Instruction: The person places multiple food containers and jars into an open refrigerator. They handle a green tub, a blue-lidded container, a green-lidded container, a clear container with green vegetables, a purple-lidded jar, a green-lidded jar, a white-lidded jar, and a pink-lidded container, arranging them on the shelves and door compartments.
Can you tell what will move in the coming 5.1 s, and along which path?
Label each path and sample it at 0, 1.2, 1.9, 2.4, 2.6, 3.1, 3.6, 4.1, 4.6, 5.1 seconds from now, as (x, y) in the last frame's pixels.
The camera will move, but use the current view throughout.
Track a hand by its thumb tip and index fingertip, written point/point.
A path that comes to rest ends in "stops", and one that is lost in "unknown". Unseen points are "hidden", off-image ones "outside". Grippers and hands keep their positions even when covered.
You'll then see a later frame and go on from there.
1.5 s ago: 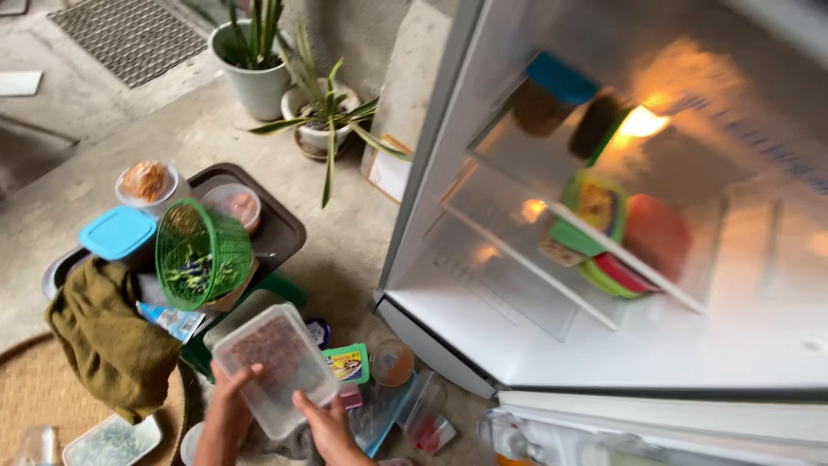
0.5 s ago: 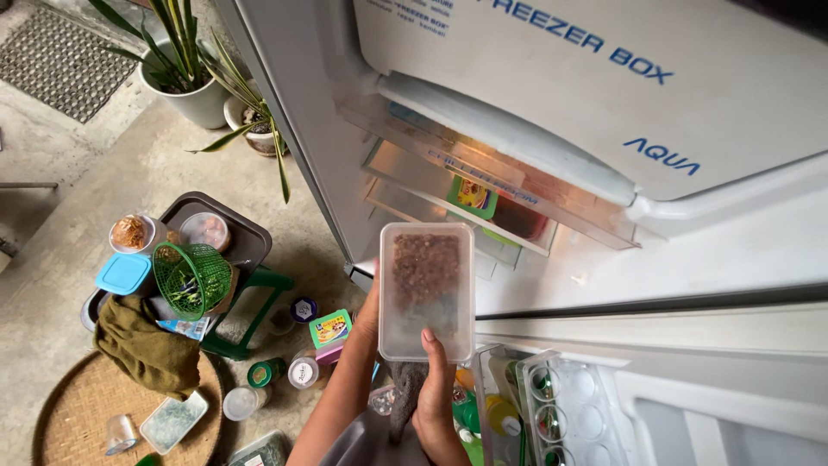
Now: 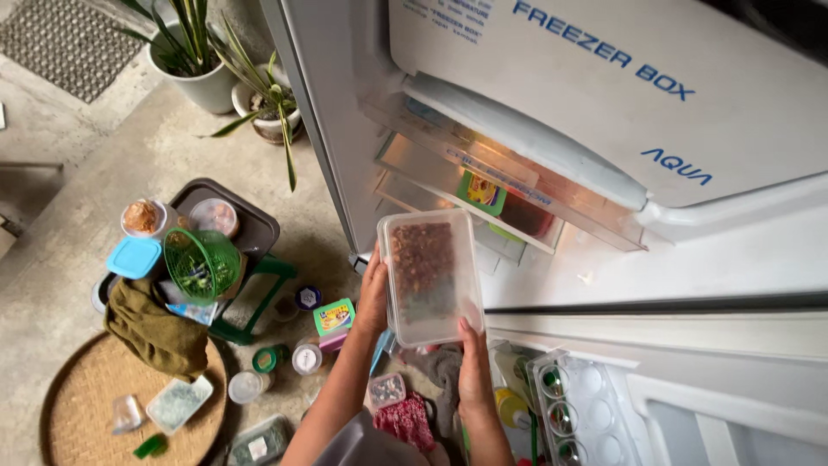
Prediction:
clear container of brown food: (431, 277) (439, 279) (430, 218) (414, 199) (424, 180) (432, 160) hidden hidden hidden hidden
clear container of green and purple vegetables: (420, 300) (366, 282) (376, 241) (389, 235) (380, 241) (377, 254) (391, 271) (433, 280) (442, 264) (465, 261)
gray cleaning cloth: (440, 375) (433, 359) (430, 270) (421, 222) (418, 207) (421, 202) (430, 347) (433, 358) (440, 348) (452, 340)
left hand: (390, 261)/(389, 236) (353, 281)/(339, 255) (360, 234)/(358, 214) (369, 229)/(379, 222) (362, 235)/(373, 227) (360, 248)/(362, 242) (370, 257)/(373, 252) (397, 277)/(397, 262) (422, 288)/(417, 255) (448, 282)/(422, 237)
right hand: (463, 327)/(471, 310) (456, 319)/(445, 312) (435, 235)/(428, 239) (425, 203)/(415, 210) (436, 181)/(425, 188) (430, 171)/(435, 163) (447, 298)/(418, 298) (469, 323)/(450, 311) (474, 313)/(452, 301) (483, 313)/(466, 299)

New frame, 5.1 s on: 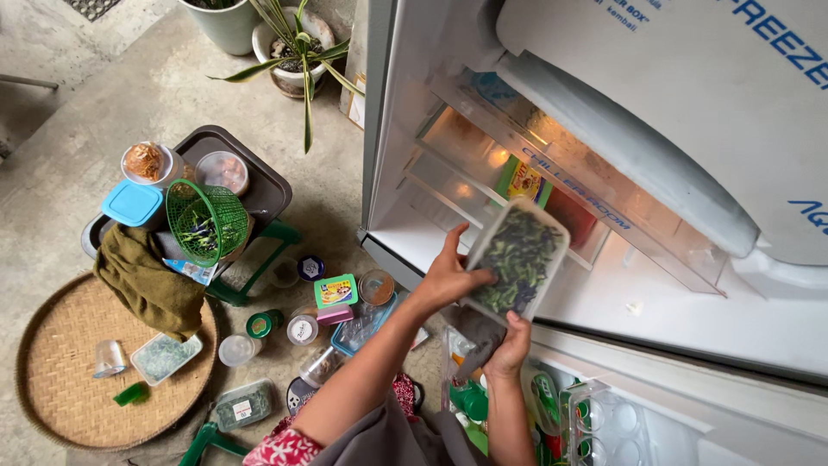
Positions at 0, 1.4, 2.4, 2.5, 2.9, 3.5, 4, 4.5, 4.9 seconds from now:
clear container of green and purple vegetables: (515, 263) (540, 192) stops
gray cleaning cloth: (477, 337) (505, 260) (487, 277) (484, 283) (487, 285) (484, 285) (455, 299) (296, 336) (200, 407)
left hand: (489, 280)/(464, 225) (419, 281)/(404, 257) (444, 268)/(395, 227) (437, 267)/(388, 227) (432, 276)/(383, 236) (414, 288)/(360, 249) (376, 297)/(324, 265) (206, 342)/(161, 326) (91, 427)/(61, 435)
right hand: (516, 315)/(498, 297) (575, 233)/(565, 225) (537, 247)/(524, 231) (531, 253)/(520, 236) (537, 260)/(522, 254) (531, 258)/(516, 256) (495, 265)/(477, 261) (319, 296)/(307, 298) (182, 365)/(188, 380)

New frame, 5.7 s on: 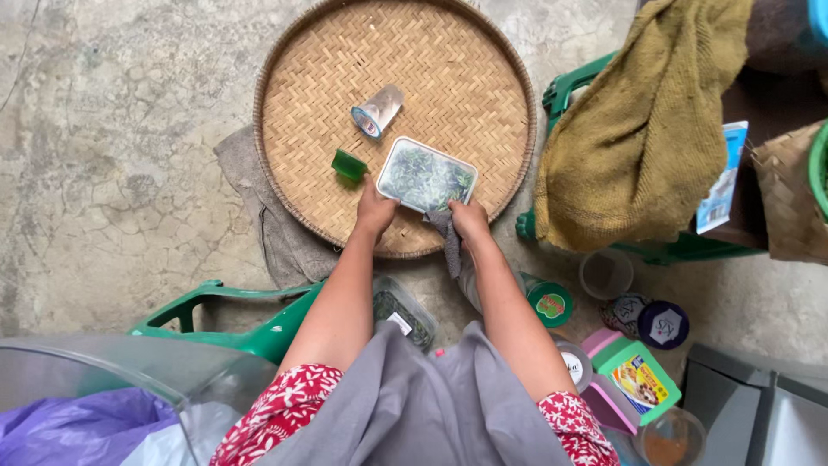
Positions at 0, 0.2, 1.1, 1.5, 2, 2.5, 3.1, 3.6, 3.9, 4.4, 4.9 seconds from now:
clear container of green vegetables: (426, 177) (421, 177) outside hidden hidden hidden hidden hidden hidden hidden hidden
left hand: (398, 200)/(366, 175) (389, 182)/(373, 172) unknown

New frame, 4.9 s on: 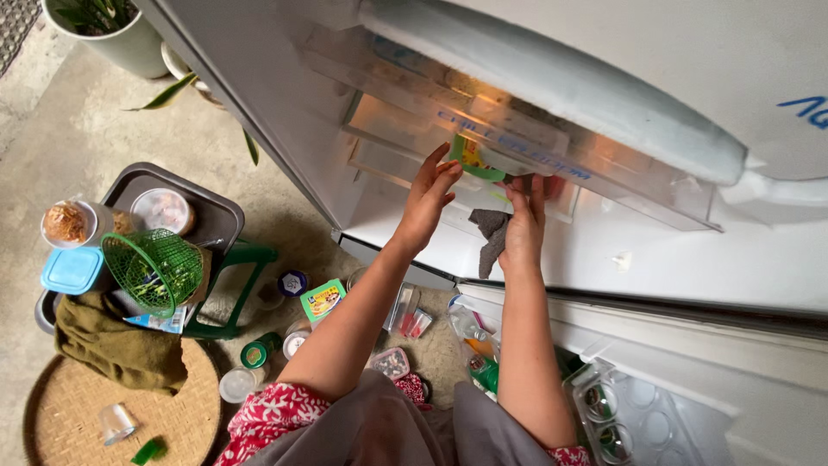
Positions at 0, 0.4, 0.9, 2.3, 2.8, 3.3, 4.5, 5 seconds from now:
clear container of green and purple vegetables: (515, 158) (515, 158) (515, 158) (515, 158) (515, 158) hidden (557, 213) (554, 240)
clear container of green vegetables: (520, 140) (520, 140) (520, 140) (520, 140) (520, 140) hidden (532, 192) (503, 219)
gray cleaning cloth: (489, 237) (454, 250) (388, 207) (398, 219) (479, 247) (502, 230) (522, 246) (494, 285)
left hand: (455, 169)/(445, 146) (395, 189)/(385, 165) (378, 189)/(359, 167) (367, 193)/(366, 189) (449, 136)/(430, 115) (455, 128)/(446, 122) (535, 234)/(542, 187) (493, 269)/(507, 221)
right hand: (515, 192)/(534, 172) (483, 222)/(484, 219) (401, 157)/(386, 163) (409, 186)/(401, 189) (523, 206)/(539, 184) (549, 188)/(532, 185) (565, 233)/(599, 207) (528, 276)/(568, 257)

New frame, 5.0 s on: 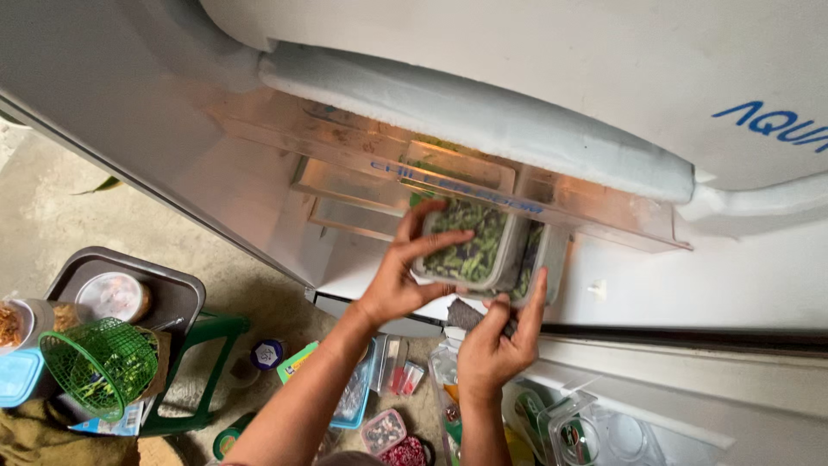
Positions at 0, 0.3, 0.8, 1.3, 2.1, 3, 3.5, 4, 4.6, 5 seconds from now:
clear container of green and purple vegetables: (528, 256) (517, 266) (463, 219) (464, 171) hidden hidden hidden hidden hidden hidden
clear container of green vegetables: (466, 239) (457, 253) (416, 207) (418, 160) hidden hidden hidden hidden hidden hidden
gray cleaning cloth: (468, 316) (461, 341) (431, 274) (422, 225) hidden (501, 200) (493, 194) (475, 193) (502, 207) (513, 206)
left hand: (464, 298)/(469, 241) (449, 322)/(461, 265) (411, 245)/(401, 222) (413, 190)/(410, 160) (473, 137)/(470, 135) (468, 120)/(462, 116) (469, 117)/(463, 113) (465, 120)/(459, 115) (474, 127)/(469, 120) (481, 121)/(476, 112)
right hand: (505, 300)/(544, 271) (498, 324)/(536, 298) (465, 247)/(496, 215) (447, 189)/(474, 168) (523, 150)/(559, 127) (534, 172)/(538, 163) (519, 156)/(520, 149) (493, 169)/(492, 174) (538, 153)/(547, 149) (534, 152)/(536, 146)

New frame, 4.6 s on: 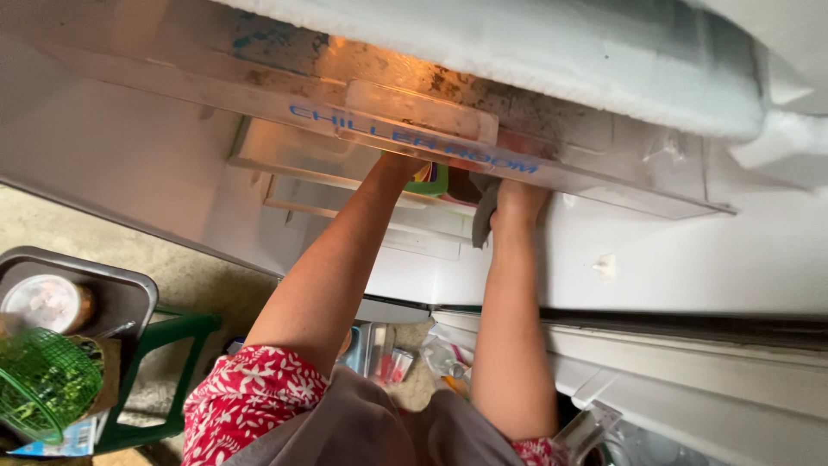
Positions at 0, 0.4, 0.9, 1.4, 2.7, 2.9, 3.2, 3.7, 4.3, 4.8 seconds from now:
gray cleaning cloth: (484, 210) (498, 210) (493, 198) (472, 240) hidden hidden hidden hidden outside outside
left hand: (455, 120)/(449, 113) (462, 113)/(457, 103) (456, 107)/(450, 97) (462, 194)/(457, 177) unknown
right hand: (523, 148)/(535, 144) (519, 147)/(524, 141) (526, 149)/(529, 146) (521, 199)/(532, 189) unknown

